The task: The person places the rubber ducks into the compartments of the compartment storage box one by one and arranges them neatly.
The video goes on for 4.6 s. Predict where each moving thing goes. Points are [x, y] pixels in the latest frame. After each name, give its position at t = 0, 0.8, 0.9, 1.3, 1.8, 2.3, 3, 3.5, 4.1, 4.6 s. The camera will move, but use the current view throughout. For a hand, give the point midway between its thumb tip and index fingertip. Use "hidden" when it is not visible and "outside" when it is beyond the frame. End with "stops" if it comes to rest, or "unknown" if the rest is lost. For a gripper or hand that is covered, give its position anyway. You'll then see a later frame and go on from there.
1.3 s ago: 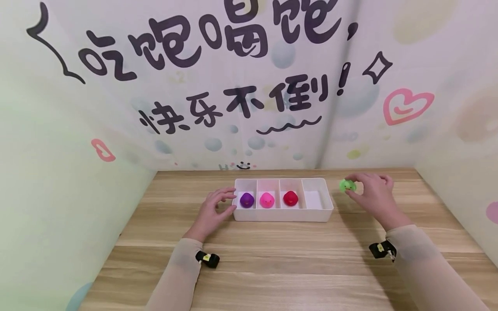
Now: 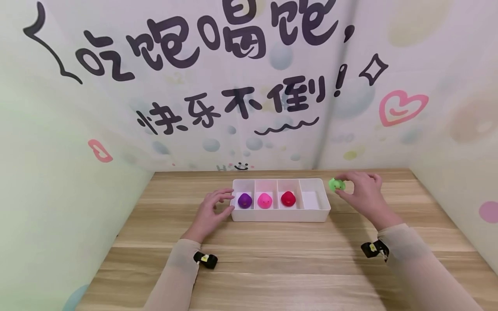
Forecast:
green rubber duck: [336, 185] [329, 184] [327, 184] [324, 185] [317, 186] [313, 189] [312, 193] [311, 196] stops
right hand: [334, 184] [327, 183] [326, 182] [322, 183] [316, 186] [311, 189] [309, 193] [309, 197] stops

